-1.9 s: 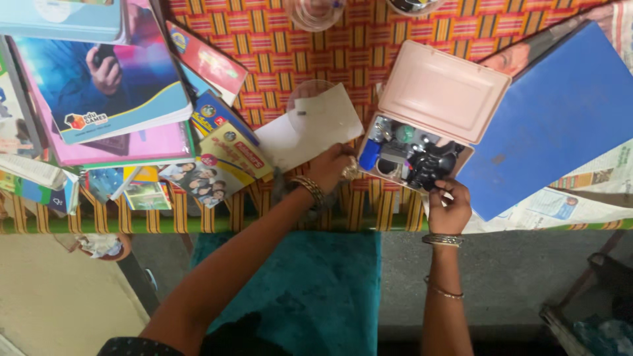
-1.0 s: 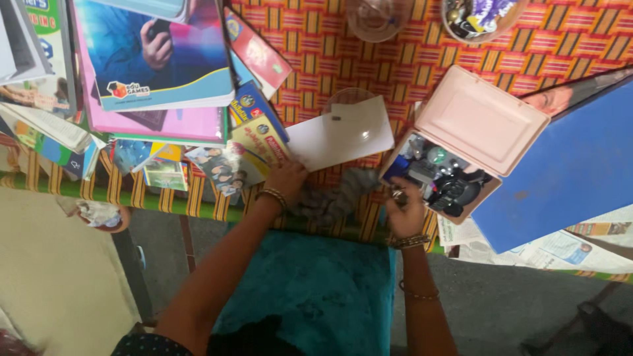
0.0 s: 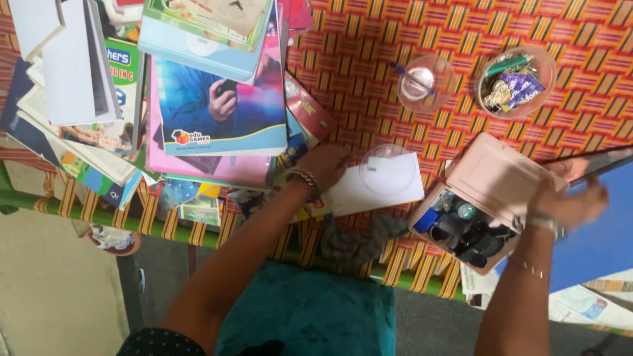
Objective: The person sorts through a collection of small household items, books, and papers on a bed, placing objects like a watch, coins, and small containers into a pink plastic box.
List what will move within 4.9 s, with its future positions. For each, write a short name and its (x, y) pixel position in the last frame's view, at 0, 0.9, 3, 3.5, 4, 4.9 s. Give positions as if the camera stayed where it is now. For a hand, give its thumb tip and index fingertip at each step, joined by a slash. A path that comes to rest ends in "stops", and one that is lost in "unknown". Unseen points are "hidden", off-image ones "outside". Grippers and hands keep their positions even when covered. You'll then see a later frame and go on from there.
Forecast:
pink plastic box with hinged lid: (483, 203) (471, 216) hidden hidden (482, 195) (482, 195)
left hand: (346, 166)/(351, 159) (406, 210)/(426, 189) unknown
right hand: (553, 178)/(592, 176) (459, 243)/(502, 220) outside outside unknown

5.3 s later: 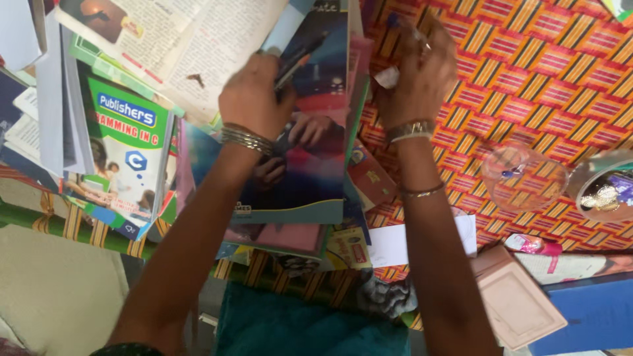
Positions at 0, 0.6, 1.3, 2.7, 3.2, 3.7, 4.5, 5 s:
black pen: (301, 59) (382, 151) (471, 204) (500, 213) stops
clear pen with blue cap: (408, 32) (404, 180) (458, 205) (573, 248) hidden hidden (514, 233) (514, 233)
purple sachet: (388, 77) (420, 206) (607, 230) (621, 199) stops
left hand: (288, 82)/(276, 63) (376, 157)/(375, 151) (467, 212)/(465, 202) (391, 212)/(394, 201) (415, 191)/(419, 178) (439, 177)/(428, 151) (397, 219)/(400, 206) (366, 276)/(373, 262)
right hand: (378, 75)/(410, 34) (402, 187)/(407, 176) (582, 232)/(605, 219) (553, 233)/(561, 234) (488, 231)/(496, 225) unknown

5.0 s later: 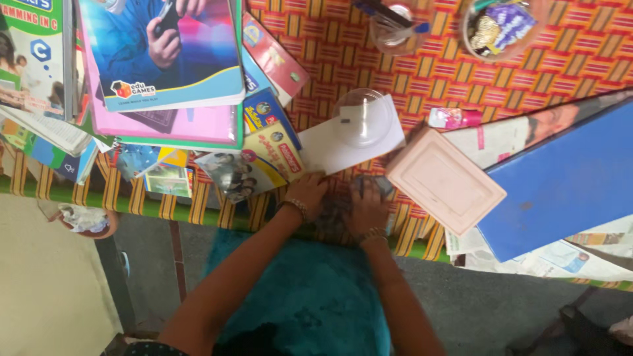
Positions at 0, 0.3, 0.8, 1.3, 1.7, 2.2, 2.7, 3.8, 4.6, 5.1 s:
gold metal watch: (484, 35) (484, 35) (484, 35) (484, 35) hidden hidden hidden (459, 85) (411, 213) (453, 132)
purple sachet: (505, 11) (505, 11) (505, 11) (505, 11) (505, 11) hidden hidden (488, 40) (431, 183) (479, 99)
grey patterned cloth: (341, 203) (348, 198) (414, 222) (408, 223) stops
small pink tube: (455, 118) (455, 118) (455, 118) (438, 122) (434, 52) (415, 55) (431, 66) (490, 68) (436, 209) (477, 128)
round clear plastic tub of trinkets: (500, 27) (500, 27) (500, 27) (500, 27) (500, 27) (500, 27) (500, 27) (482, 69) (427, 204) (470, 123)
left hand: (321, 197)/(327, 182) (324, 195)/(321, 182) (384, 185)/(377, 167) (359, 181)/(353, 174) (377, 109)/(372, 106) (378, 70)/(366, 54) (383, 90)/(369, 76) (400, 173)/(388, 156) (339, 199)/(333, 188) (343, 188)/(338, 180)
right hand: (345, 208)/(352, 184) (359, 212)/(367, 195) (452, 188)/(458, 177) (449, 123)/(454, 115) (433, 53)/(437, 42) (427, 60)/(429, 43) (438, 73)/(448, 56) (514, 86)/(513, 80) (456, 217)/(462, 211) (488, 140)/(500, 134)

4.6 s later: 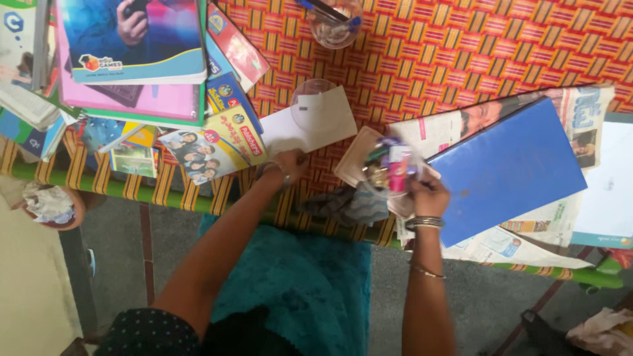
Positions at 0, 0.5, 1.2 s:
gold metal watch: (376, 175) (414, 102) (418, 104)
purple sachet: (394, 144) (435, 70) (438, 70)
small pink tube: (399, 168) (434, 97) (440, 97)
round clear plastic tub of trinkets: (391, 166) (428, 93) (434, 94)
left hand: (309, 165)/(304, 157) (313, 157)/(309, 151) (319, 145)/(317, 140)
right hand: (418, 179)/(423, 174) (445, 110)/(456, 105) (350, 106)/(355, 86)

